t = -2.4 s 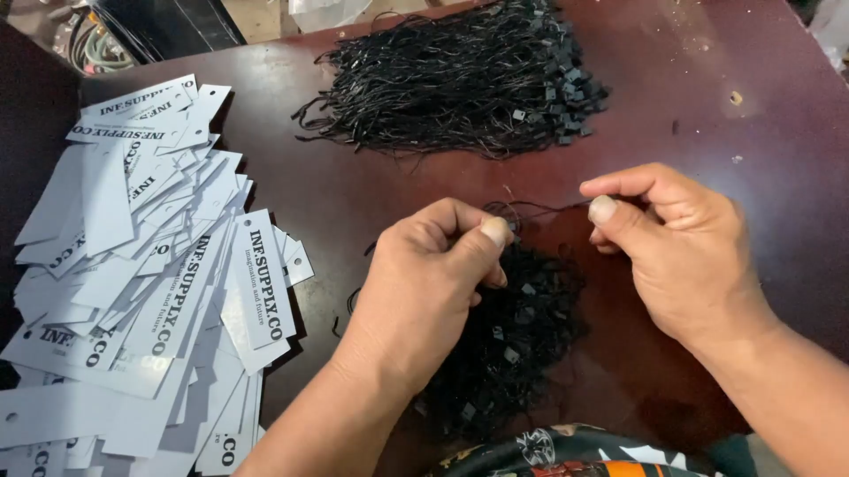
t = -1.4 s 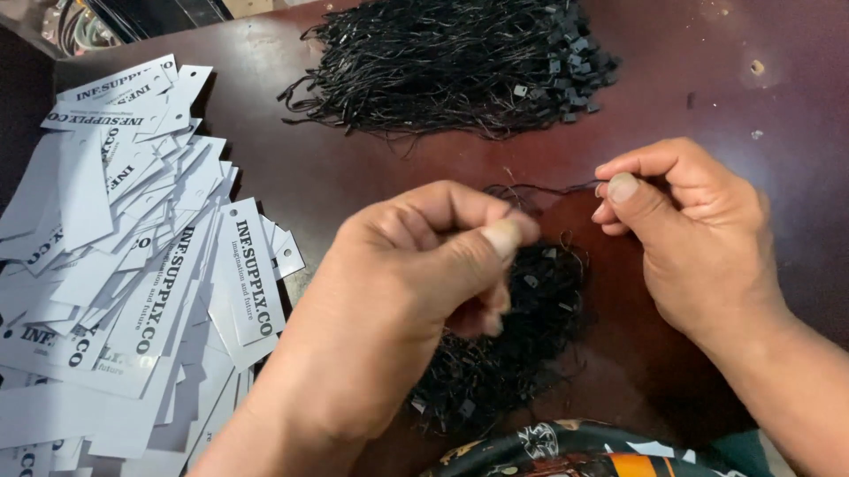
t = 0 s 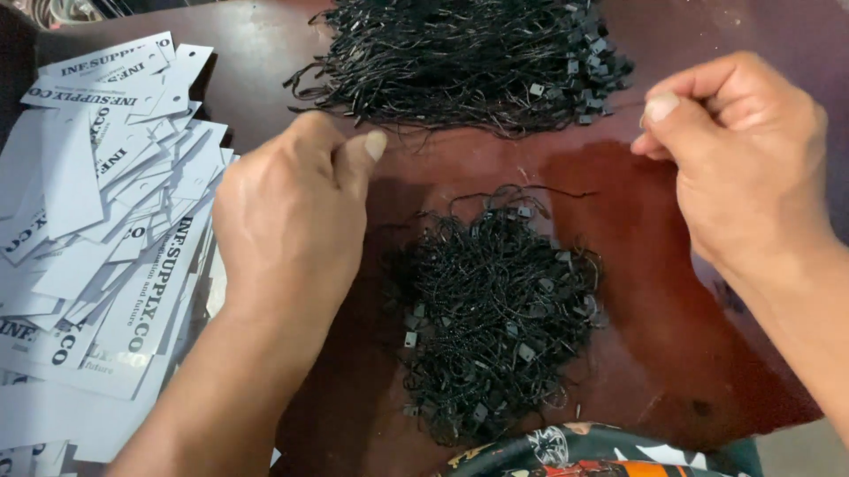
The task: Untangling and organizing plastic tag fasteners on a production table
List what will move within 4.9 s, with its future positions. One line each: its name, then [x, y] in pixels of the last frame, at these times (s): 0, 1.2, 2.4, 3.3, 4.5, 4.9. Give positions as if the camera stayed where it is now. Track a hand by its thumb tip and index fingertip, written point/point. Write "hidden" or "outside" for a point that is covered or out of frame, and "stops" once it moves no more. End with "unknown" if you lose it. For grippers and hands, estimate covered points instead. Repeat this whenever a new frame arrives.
black string tag fastener: [512, 122] [481, 48] hidden hidden hidden hidden
black string tag fastener: hidden hidden hidden [582, 249] [552, 279] [538, 283]
left hand: [370, 138]/[325, 183] [360, 69]/[344, 91] [521, 273]/[503, 256] [521, 317]/[557, 294] [533, 296]/[552, 278] [523, 295]/[535, 244]
right hand: [653, 94]/[658, 101] [602, 15]/[599, 10] [587, 255]/[582, 258] [611, 252]/[600, 239] [564, 312]/[560, 284] [550, 292]/[547, 283]

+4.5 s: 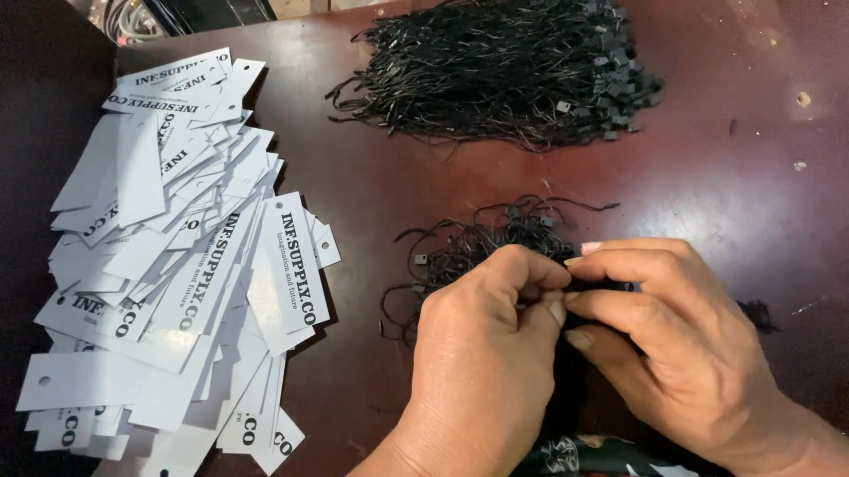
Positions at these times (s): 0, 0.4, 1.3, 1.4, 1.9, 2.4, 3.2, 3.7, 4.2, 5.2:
black string tag fastener: [565, 291] [551, 295] [589, 281] [586, 284] [585, 284] [601, 270] [570, 255] [614, 275] [592, 249] [582, 240]
left hand: [545, 307]/[565, 291] [537, 306]/[551, 257] [566, 330]/[582, 276] [583, 336]/[584, 282] [553, 297]/[551, 308] [633, 330]/[585, 209] [527, 258]/[536, 283] [605, 305]/[632, 254] [551, 258]/[546, 282] [531, 266]/[522, 304]
right hand: [575, 324]/[572, 297] [563, 304]/[559, 296] [606, 280]/[609, 280] [607, 280]/[615, 284] [612, 276]/[614, 264] [617, 276]/[617, 250] [613, 251]/[617, 243] [626, 267]/[641, 261] [653, 247]/[664, 230] [664, 216]/[676, 220]

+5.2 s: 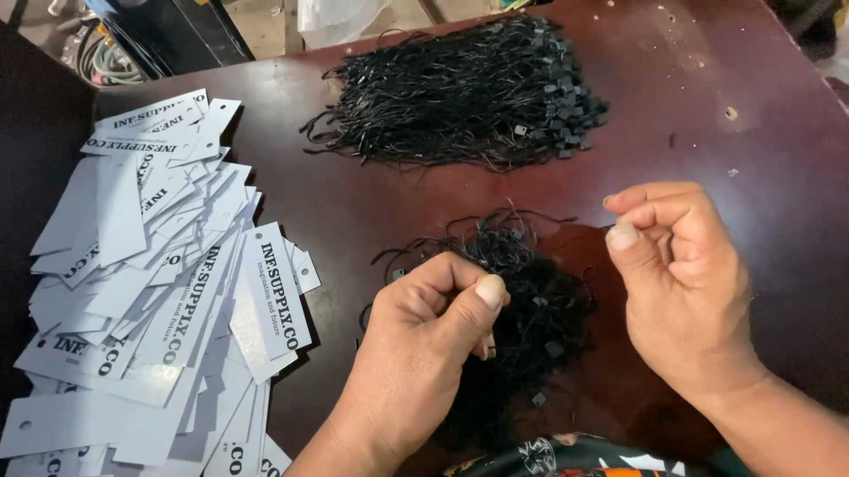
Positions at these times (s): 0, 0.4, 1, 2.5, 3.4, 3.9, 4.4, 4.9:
black string tag fastener: [547, 252] [544, 241] [540, 239] [548, 243] [523, 245] [514, 252] [512, 253] [507, 255]
left hand: [500, 279]/[495, 314] [494, 286]/[484, 311] [463, 271]/[462, 287] [528, 277]/[535, 282] [357, 289]/[378, 258] [374, 300]/[380, 302] [373, 299]/[382, 299] [380, 302]/[385, 308]
right hand: [619, 226]/[630, 228] [622, 225]/[630, 227] [630, 214]/[633, 220] [624, 214]/[631, 224] [640, 208]/[649, 214] [624, 219]/[642, 204] [627, 218]/[629, 208] [626, 212]/[635, 212]

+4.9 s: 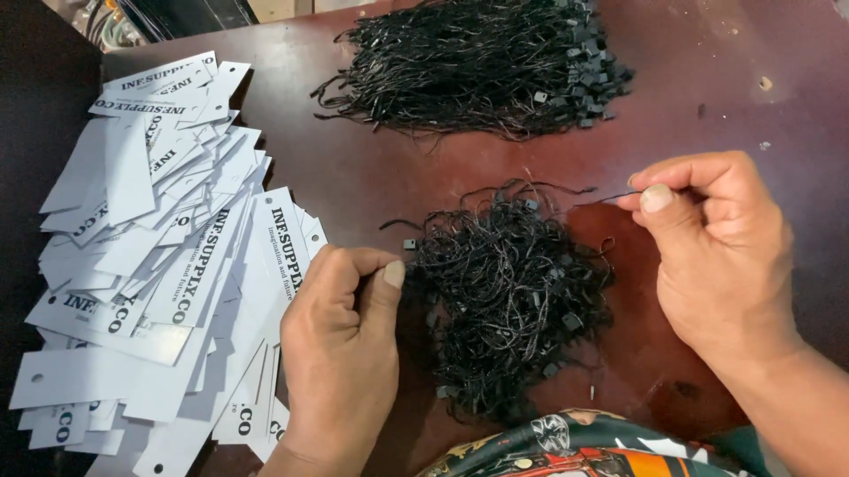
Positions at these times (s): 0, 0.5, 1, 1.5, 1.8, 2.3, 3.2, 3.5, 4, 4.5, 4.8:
black string tag fastener: [523, 224] [523, 123] [507, 31] [497, 51] [496, 50] hidden hidden hidden hidden hidden hidden
black string tag fastener: hidden hidden hidden hidden hidden hidden [597, 248] [599, 251] [606, 257] [602, 266] [579, 252]
left hand: [390, 268]/[396, 275] [359, 140]/[359, 166] [372, 50]/[357, 68] [376, 73]/[370, 82] [383, 74]/[375, 95] [410, 168]/[409, 143] [504, 273]/[500, 245] [547, 269]/[525, 209] [579, 304]/[596, 254] [623, 298]/[623, 297] [547, 256]/[541, 273]
right hand: [649, 182]/[658, 183] [702, 103]/[715, 90] [644, 17]/[639, 24] [619, 24]/[619, 21] [612, 25]/[611, 22] [671, 172]/[658, 149] [626, 244]/[632, 234] [620, 248]/[633, 240] [622, 246]/[601, 229] [613, 275]/[617, 254] [605, 252]/[599, 244]

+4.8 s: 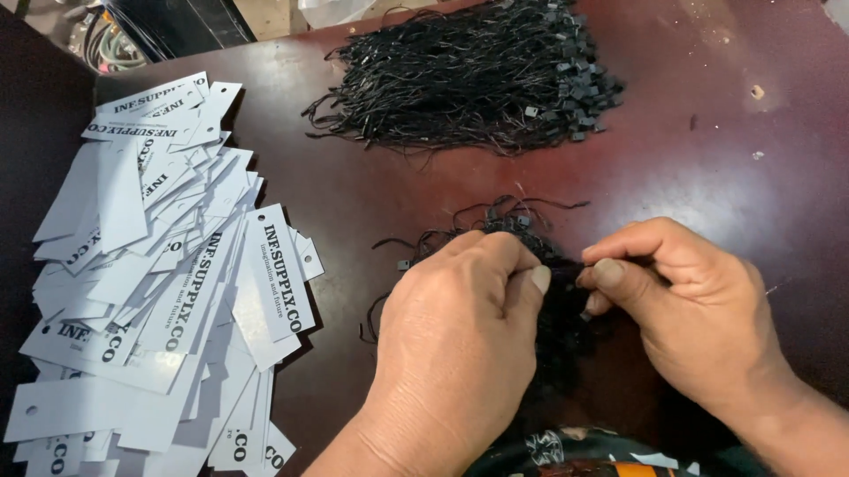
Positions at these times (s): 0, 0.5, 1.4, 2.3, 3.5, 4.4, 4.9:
black string tag fastener: [568, 268] [569, 272] [578, 279] [548, 261] [615, 253] [550, 236] [524, 230]
left hand: [534, 274]/[528, 291] [551, 299]/[532, 301] [546, 295]/[543, 315] [467, 269]/[475, 283] [613, 333]/[608, 221] [480, 248]/[500, 268] [412, 232]/[427, 252]
right hand: [595, 266]/[589, 258] [602, 255]/[600, 258] [614, 253]/[608, 248] [617, 245]/[606, 240] [614, 274]/[620, 256] [636, 232]/[642, 233] [634, 235]/[641, 236]

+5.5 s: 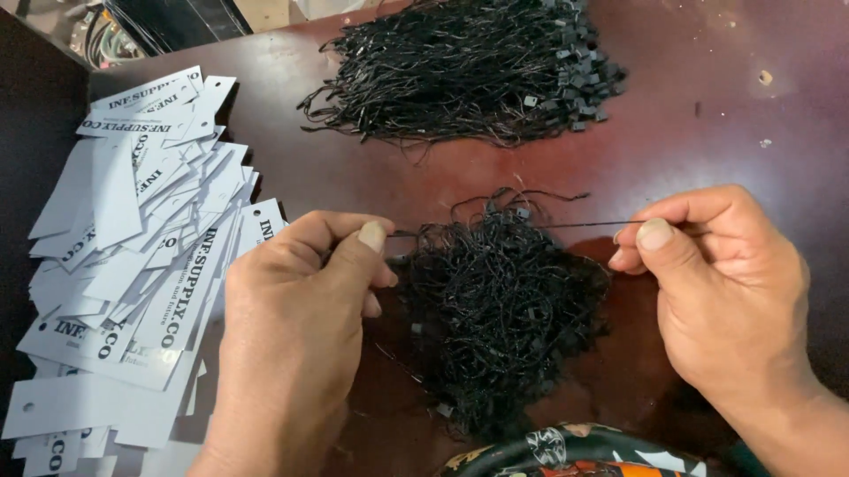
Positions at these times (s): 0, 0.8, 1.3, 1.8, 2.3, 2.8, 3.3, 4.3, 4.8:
black string tag fastener: [517, 228] [493, 53] [483, 56] hidden hidden hidden hidden hidden hidden
black string tag fastener: hidden hidden hidden hidden hidden hidden [579, 324] [590, 299] [587, 295]
left hand: [375, 224]/[395, 234] [352, 80]/[357, 94] [358, 78]/[356, 91] [374, 118]/[374, 96] [510, 284]/[507, 254] [504, 278]/[502, 254] stops
right hand: [652, 215]/[650, 214] [639, 13]/[642, 36] [617, 0]/[649, 37] [651, 106]/[650, 87] [606, 279]/[598, 270] [583, 340]/[589, 315] [599, 331]/[594, 307] [633, 287]/[625, 278] [640, 278]/[624, 271]

